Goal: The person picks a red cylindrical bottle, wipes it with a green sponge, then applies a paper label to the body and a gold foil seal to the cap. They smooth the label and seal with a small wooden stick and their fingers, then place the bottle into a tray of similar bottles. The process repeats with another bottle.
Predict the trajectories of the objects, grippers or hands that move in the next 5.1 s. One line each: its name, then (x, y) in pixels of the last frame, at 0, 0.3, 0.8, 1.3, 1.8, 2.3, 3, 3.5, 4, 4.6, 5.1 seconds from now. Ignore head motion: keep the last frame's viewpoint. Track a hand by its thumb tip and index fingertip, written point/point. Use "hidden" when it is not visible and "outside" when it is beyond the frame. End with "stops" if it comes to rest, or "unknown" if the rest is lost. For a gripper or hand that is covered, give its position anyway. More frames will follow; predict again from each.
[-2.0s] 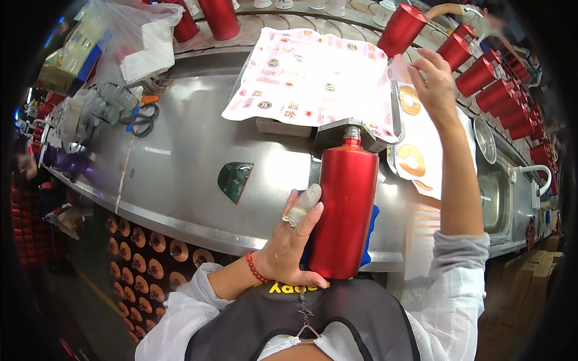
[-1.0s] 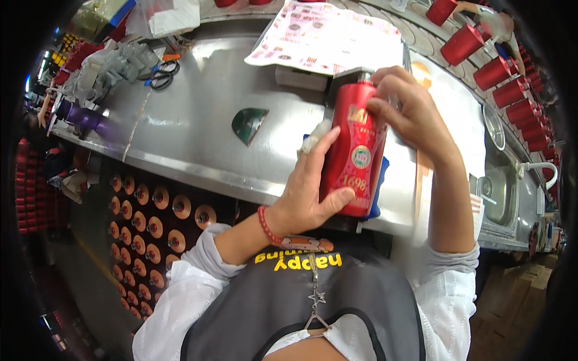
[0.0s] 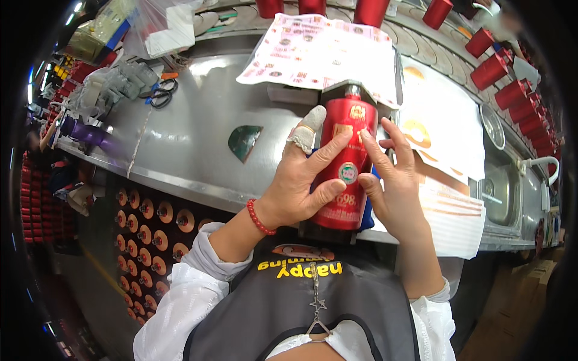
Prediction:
left hand: (346, 189)/(348, 134) (350, 185)/(347, 128) (353, 178)/(349, 122) (352, 177)/(351, 119) unknown
right hand: (355, 176)/(363, 137) (354, 170)/(363, 127) (355, 165)/(363, 119) (376, 162)/(386, 118) (360, 169)/(362, 129) (358, 167)/(361, 126) (361, 163)/(384, 117) (361, 163)/(382, 119) (361, 163)/(381, 118) (354, 176)/(363, 134) (354, 178)/(366, 133)

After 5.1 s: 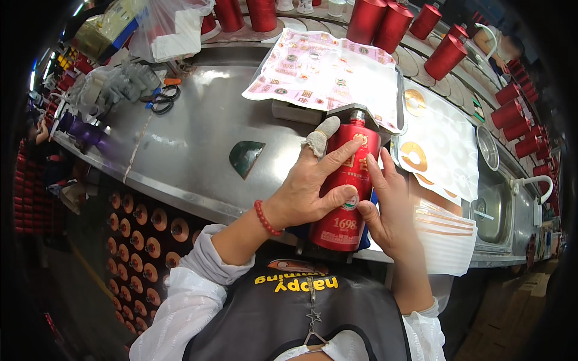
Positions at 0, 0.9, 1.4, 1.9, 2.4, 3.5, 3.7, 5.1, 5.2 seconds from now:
green squeegee: (246, 157) (246, 157) (246, 157) (246, 157) (246, 157) (248, 152) (248, 155) (313, 195) (308, 179)
green squeegee: hidden hidden hidden hidden hidden hidden (378, 127) (370, 217) (384, 204)
left hand: (356, 193)/(359, 143) (336, 234)/(350, 158) (340, 207)/(330, 134) (349, 151)/(335, 123) (333, 217)/(344, 164) (255, 160)/(252, 138) (245, 156)/(239, 139) (315, 188)/(309, 172) (319, 172)/(315, 156)
right hand: (354, 202)/(368, 158) (349, 233)/(371, 162) (348, 229)/(371, 162) (347, 219)/(365, 160) (351, 232)/(372, 165) (347, 176)/(353, 168) (364, 148)/(365, 136) (376, 206)/(382, 198) (376, 194)/(382, 186)

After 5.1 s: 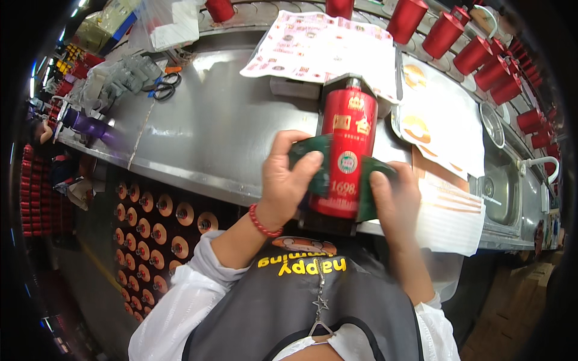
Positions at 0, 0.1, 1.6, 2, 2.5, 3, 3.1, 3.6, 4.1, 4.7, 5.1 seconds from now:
gold-lettered label decal: (348, 154) (348, 154) (331, 148) (329, 142) (329, 142) (331, 141) (330, 142) (336, 145) (343, 148) (351, 153) (351, 153)
green squeegee: (312, 161) (306, 143) (300, 132) stops
green squeegee: (373, 185) (387, 171) hidden hidden hidden hidden hidden hidden hidden hidden hidden
thin gold foil strip: hidden hidden (440, 178) (440, 178) (440, 178) (435, 174) (436, 174) (440, 177) (444, 174) (383, 213) (388, 212)
left hand: (315, 154)/(308, 139) (318, 138)/(313, 123) (324, 215)/(315, 160) (324, 206)/(302, 143) stops
right hand: (378, 173)/(385, 166) (378, 160)/(384, 153) (452, 201)/(449, 185) (443, 188)/(445, 176) (449, 174)/(449, 176) (442, 183)/(442, 178) (444, 185)/(444, 179) (441, 186)/(445, 180) (446, 181)/(448, 183) (396, 221)/(399, 218) (397, 218)/(399, 215)

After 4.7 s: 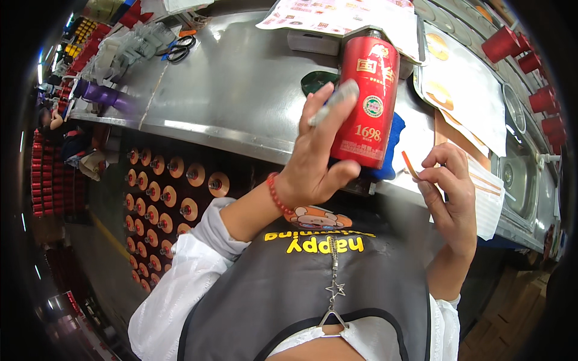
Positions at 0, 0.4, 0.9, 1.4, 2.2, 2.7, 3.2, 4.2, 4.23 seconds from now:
thin gold foil strip: (409, 165) (414, 167) (420, 172) (368, 172) (358, 161) (359, 161) (360, 161) (350, 159) (349, 158)
left hand: (362, 163)/(345, 89) (332, 139)/(330, 94) (365, 181)/(383, 175) (354, 172)/(342, 166) (339, 153)/(327, 155) (340, 154)/(327, 155) (341, 154)/(327, 154) (333, 153)/(325, 157) (332, 153)/(324, 157)
right hand: (420, 183)/(424, 179) (420, 181)/(423, 177) (419, 185)/(422, 181) (380, 183)/(388, 179) (374, 166)/(382, 167) (373, 166)/(382, 167) (374, 167)/(383, 169) (378, 167)/(389, 174) (378, 167)/(389, 174)

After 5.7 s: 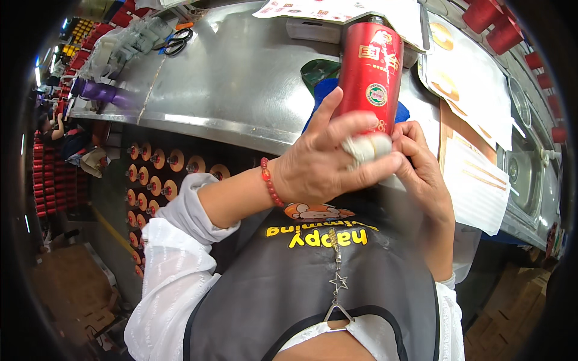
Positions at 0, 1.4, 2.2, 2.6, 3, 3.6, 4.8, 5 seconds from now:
gold-lettered label decal: (377, 88) (357, 82) (356, 82) (353, 82) (350, 81) (346, 83) hidden hidden
thin gold foil strip: hidden (397, 160) (379, 156) (386, 158) (385, 158) (389, 158) (384, 156) (373, 154)
left hand: (363, 162)/(388, 154) (362, 167)/(372, 160) (335, 163)/(347, 163) (342, 167)/(358, 173) (343, 162)/(355, 172) (350, 162)/(363, 169) (344, 165)/(360, 172) (337, 164)/(350, 171)
right hand: (385, 158)/(391, 162) (407, 164)/(413, 174) (411, 166)/(418, 175) (410, 165)/(415, 174) (406, 165)/(412, 175) (404, 162)/(410, 173) (396, 163)/(402, 171) (393, 161)/(401, 170)

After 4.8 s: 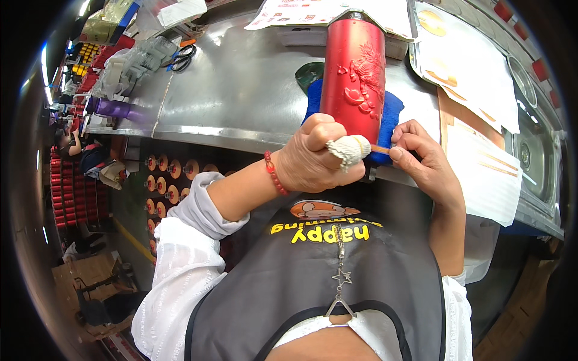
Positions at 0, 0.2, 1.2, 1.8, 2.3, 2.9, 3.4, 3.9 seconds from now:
thin gold foil strip: (379, 149) (368, 148) (362, 147) (350, 143) (358, 147) (360, 146) (366, 148) (346, 141)
left hand: (340, 161)/(355, 166) (334, 160)/(345, 166) (332, 158)/(341, 165) (342, 143)/(334, 109) (347, 141)/(334, 90) (350, 139)/(336, 90) (338, 159)/(352, 165) (347, 146)/(354, 98)
right hand: (390, 154)/(399, 162) (387, 153)/(397, 162) (382, 152)/(393, 159) (385, 165)/(385, 137) (378, 175)/(368, 147) (377, 175)/(365, 146) (382, 172)/(386, 136) (380, 133)/(380, 127)

